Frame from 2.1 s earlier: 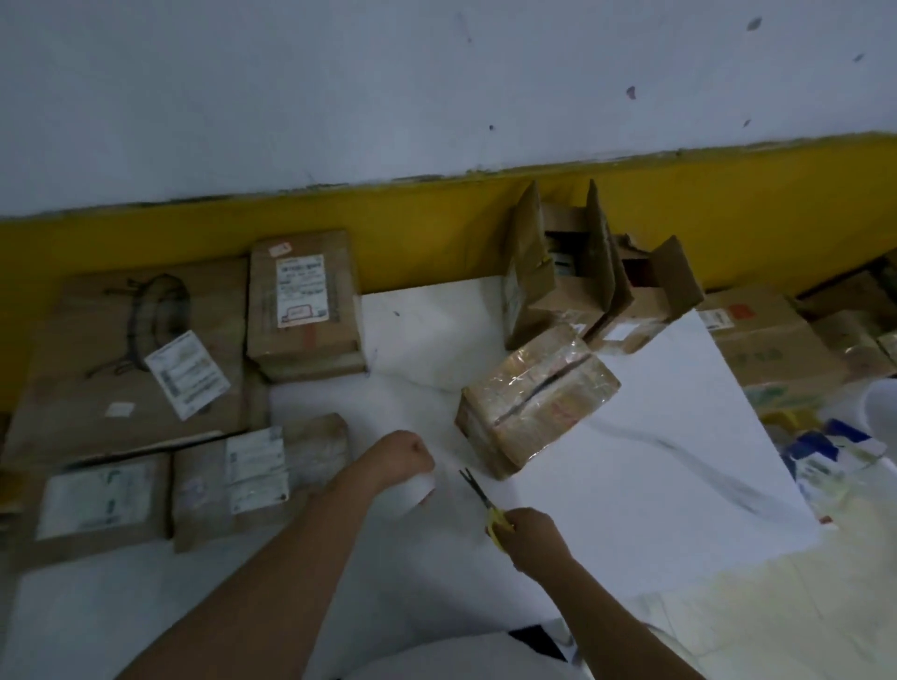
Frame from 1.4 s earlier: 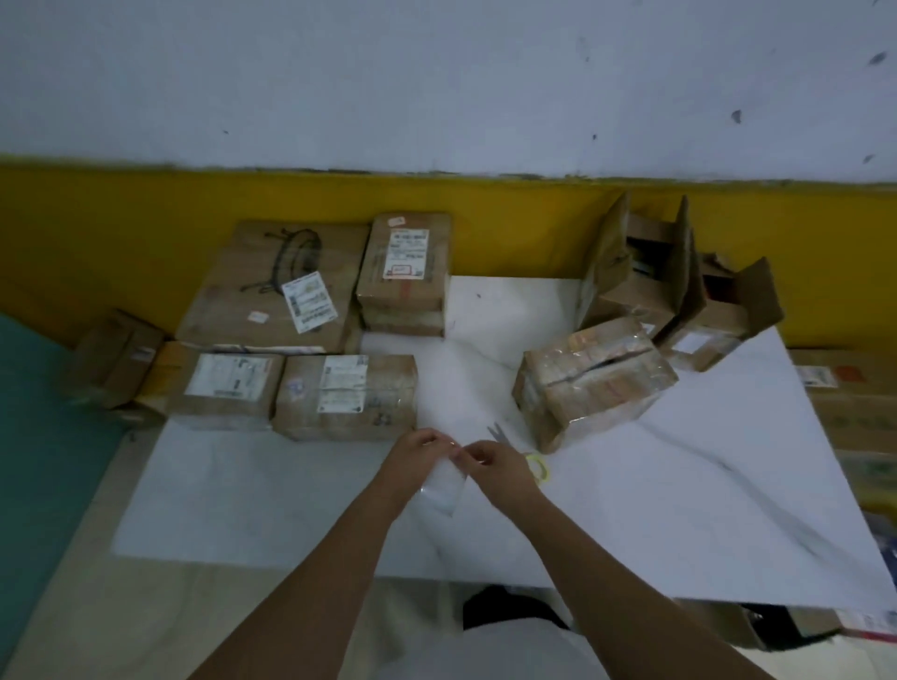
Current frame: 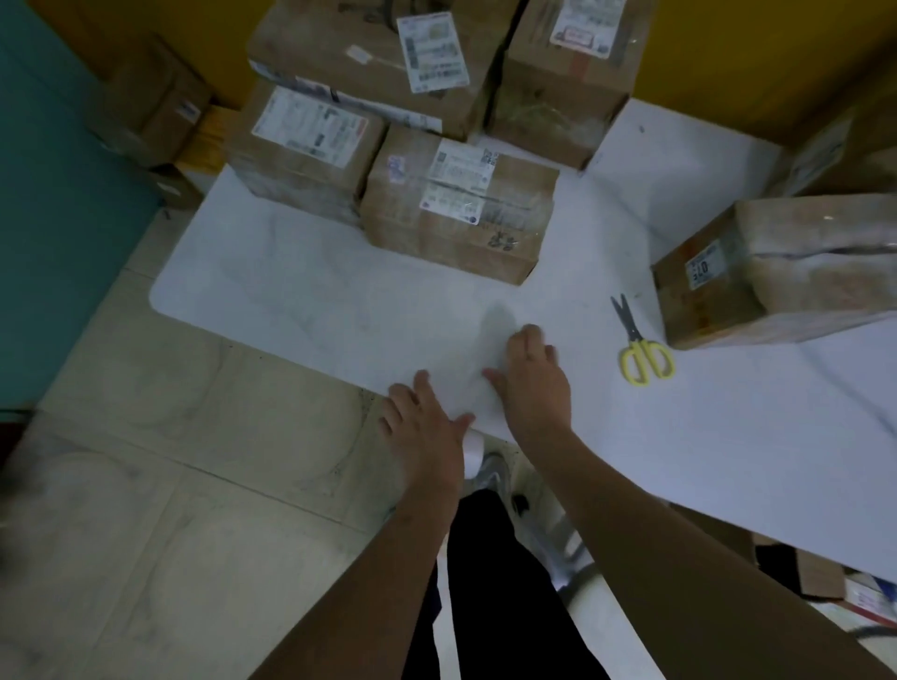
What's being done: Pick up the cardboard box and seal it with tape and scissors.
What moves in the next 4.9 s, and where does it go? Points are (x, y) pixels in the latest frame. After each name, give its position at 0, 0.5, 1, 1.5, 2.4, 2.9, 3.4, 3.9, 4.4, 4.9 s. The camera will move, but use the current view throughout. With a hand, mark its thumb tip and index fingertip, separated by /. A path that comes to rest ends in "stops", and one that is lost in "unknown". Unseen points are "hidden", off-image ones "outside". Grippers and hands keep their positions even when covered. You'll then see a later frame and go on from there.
taped cardboard box with orange stripe: (785, 273) (785, 273) (781, 272) (752, 277) outside outside outside outside outside (853, 79)
left hand: (470, 421)/(420, 386) (526, 356)/(524, 361) (786, 243)/(745, 258) (753, 253)/(694, 218) outside outside outside outside outside outside
right hand: (487, 366)/(517, 351) (607, 359)/(610, 348) outside (862, 232)/(867, 257) outside outside outside outside outside outside

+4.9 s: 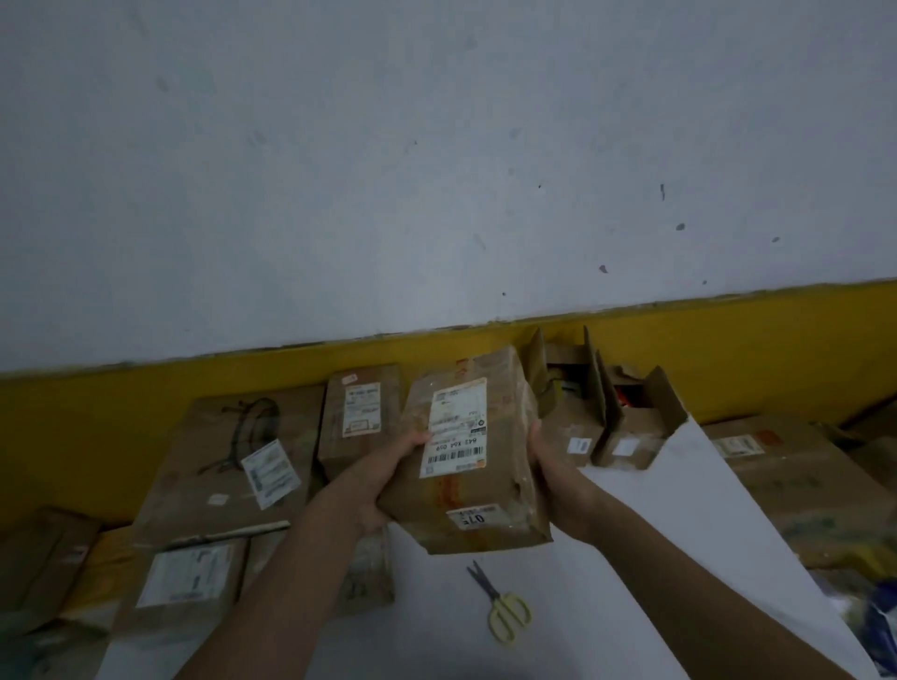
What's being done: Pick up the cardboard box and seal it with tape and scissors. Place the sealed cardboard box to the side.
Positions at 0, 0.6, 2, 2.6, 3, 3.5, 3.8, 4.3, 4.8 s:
taped cardboard box with orange stripe: (467, 453) (473, 453) (438, 414) stops
cardboard box with yellow packets: (566, 402) (566, 402) (558, 407) (526, 568) outside (353, 679) stops
left hand: (436, 436)/(450, 450) (441, 427)/(431, 422) (527, 395)/(523, 405) (475, 558)/(479, 553) outside outside outside outside outside
right hand: (535, 419)/(494, 432) (519, 405)/(484, 430) (594, 381)/(598, 389) (556, 478)/(563, 483) (448, 587)/(446, 584) (436, 602)/(443, 580) outside outside outside

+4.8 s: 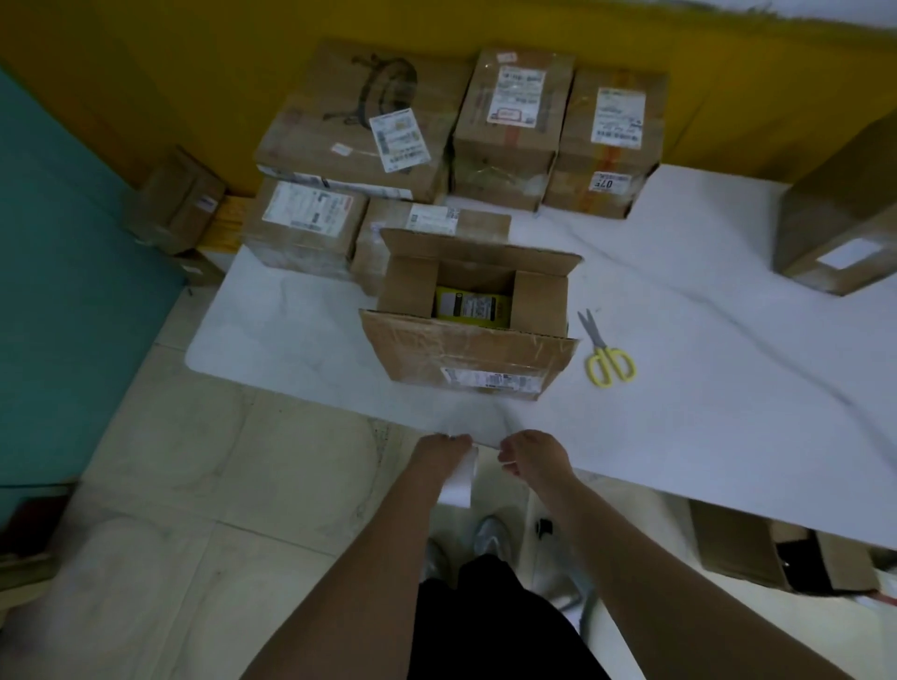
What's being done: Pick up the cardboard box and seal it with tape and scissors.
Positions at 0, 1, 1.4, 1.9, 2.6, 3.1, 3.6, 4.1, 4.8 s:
roll of clear tape: (457, 481) (505, 452) (510, 432) (514, 450) (497, 435) (515, 408) (505, 438) (537, 395) (539, 400)
cardboard box with yellow packets: (471, 321) (471, 321) (471, 321) (471, 321) (471, 321) (469, 328) (465, 334) (486, 304) (486, 304)
left hand: (470, 437)/(459, 450) (534, 375)/(530, 382) (535, 366)/(539, 384) (536, 396)/(539, 396) (527, 392)/(527, 398) (533, 352)/(532, 379) (510, 378)/(497, 404) (544, 329)/(537, 361) (537, 354)/(527, 369)
right hand: (511, 447)/(504, 449) (556, 293)/(537, 294) (535, 293)/(522, 307) (523, 349)/(517, 354) (485, 355)/(500, 369) (512, 341)/(510, 349) (503, 327)/(502, 334) (635, 297)/(637, 307) (607, 352)/(626, 356)

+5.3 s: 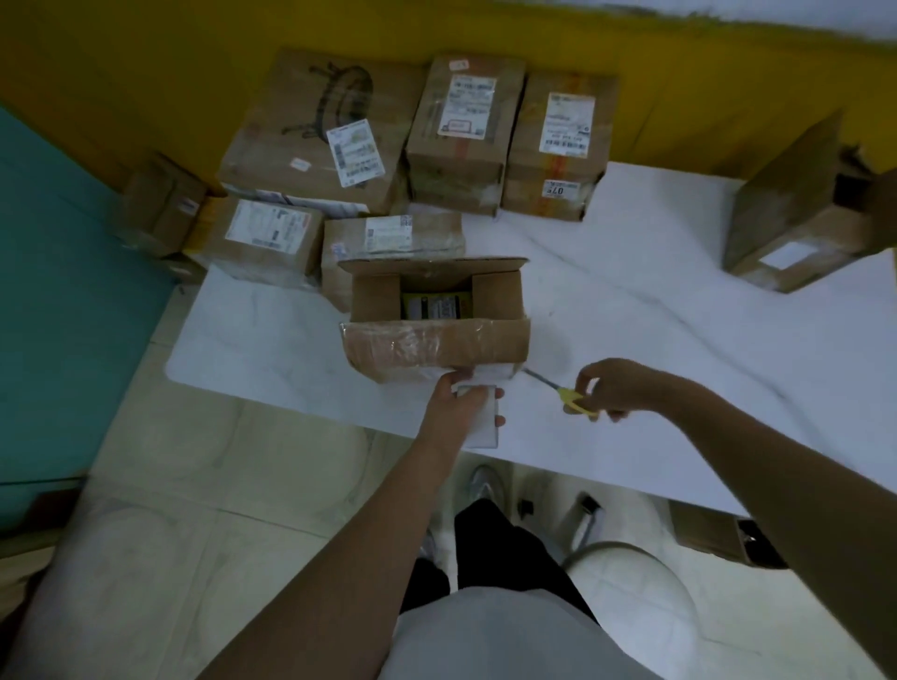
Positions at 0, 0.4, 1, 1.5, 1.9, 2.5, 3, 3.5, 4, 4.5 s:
yellow-handled scissors: (563, 393) (530, 386) (559, 382) (565, 360) stops
roll of clear tape: (479, 418) (479, 419) (448, 448) (453, 436) (445, 496) (444, 481) stops
cardboard box with yellow packets: (436, 321) (436, 321) (436, 321) (436, 321) (436, 321) (436, 321) (436, 321) (430, 323) (418, 335) (412, 365)
left hand: (487, 390)/(475, 379) (489, 389)/(479, 383) (461, 413)/(462, 419) (458, 402)/(459, 403) (463, 435)/(458, 433) (460, 428)/(440, 405) (466, 425)/(434, 413) (469, 377)/(466, 353) (489, 352)/(478, 351) (464, 298)/(461, 290)
right hand: (564, 407)/(579, 403) (530, 396)/(541, 400) (589, 388)/(583, 386) (458, 420)/(477, 452) (445, 482)/(465, 512) (450, 458)/(465, 486) (454, 422)/(494, 438) (522, 385)/(518, 378) (497, 318)/(505, 351) (494, 323)/(500, 345)

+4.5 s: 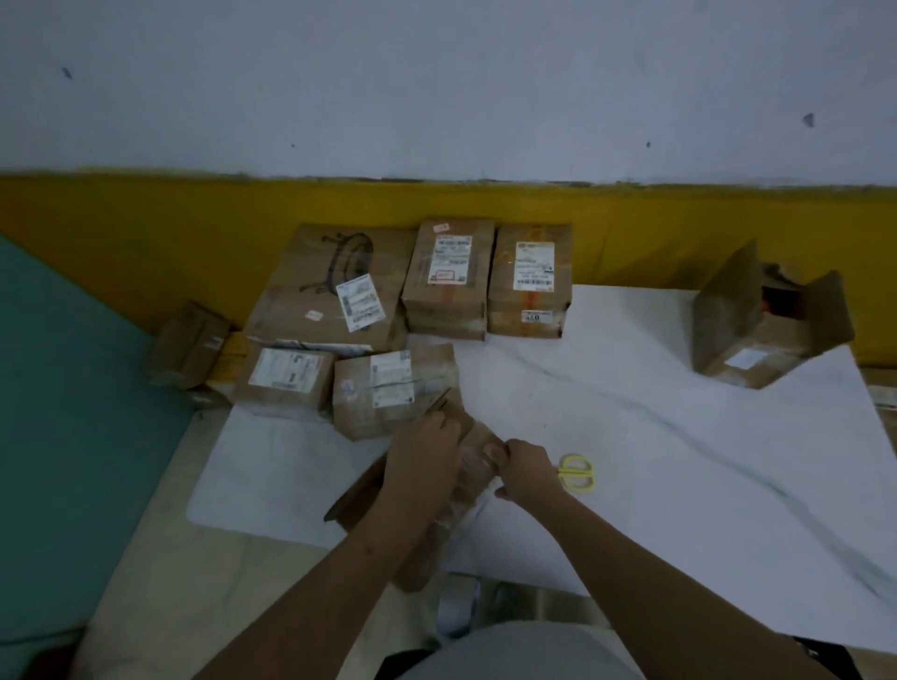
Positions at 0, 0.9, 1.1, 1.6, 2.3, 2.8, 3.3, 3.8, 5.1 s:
roll of clear tape: (457, 606) (457, 606) (457, 606) (466, 605) (367, 454) (335, 440) (311, 444) (322, 442) (414, 444)
cardboard box with yellow packets: (418, 491) (402, 450) (395, 461) (400, 464) (400, 464) (400, 464) (400, 464) (409, 456) (420, 465)
left hand: (457, 432)/(455, 423) (426, 503)/(416, 415) (419, 529)/(412, 501) (465, 570)/(469, 586) (331, 443)/(329, 443) (311, 447)/(314, 449) (312, 465)/(319, 464) (324, 452)/(339, 443) (364, 460)/(347, 437)
right hand: (488, 446)/(497, 466) (464, 438)/(481, 454) (498, 490)/(504, 529) (464, 576)/(464, 591) (353, 431)/(371, 449) (316, 424)/(323, 434) (299, 427)/(320, 430) (319, 417)/(332, 425) (387, 421)/(419, 436)

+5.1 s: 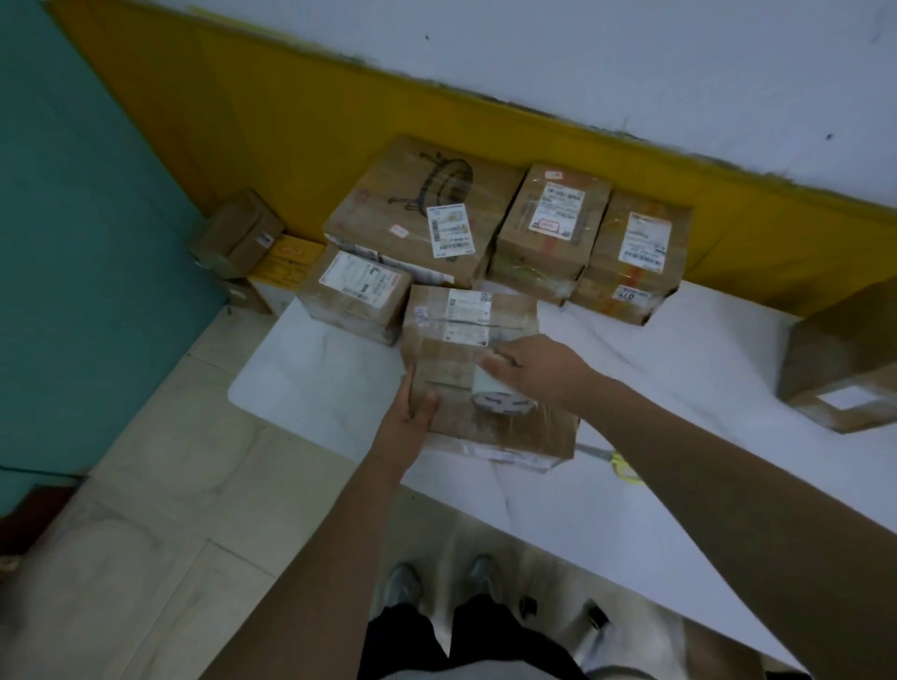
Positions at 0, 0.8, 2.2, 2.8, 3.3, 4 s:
yellow-handled scissors: (614, 460) (614, 460) (618, 478) (612, 422) (548, 414) (533, 416)
roll of clear tape: (503, 384) (559, 394) (609, 433) (609, 433) (562, 494) (592, 498)
cardboard box with yellow packets: (491, 409) (491, 405) (483, 401) (475, 418) (475, 429) (475, 429)
left hand: (440, 388)/(420, 361) (446, 345)/(434, 318) (581, 415)/(538, 368) (526, 444)/(516, 435) (574, 471)/(556, 478) (585, 475)/(587, 472)
right hand: (480, 353)/(505, 379) (523, 357)/(561, 380) (641, 492)/(635, 475) (616, 434)/(618, 439) (548, 419)/(560, 422) (538, 420)/(553, 427)

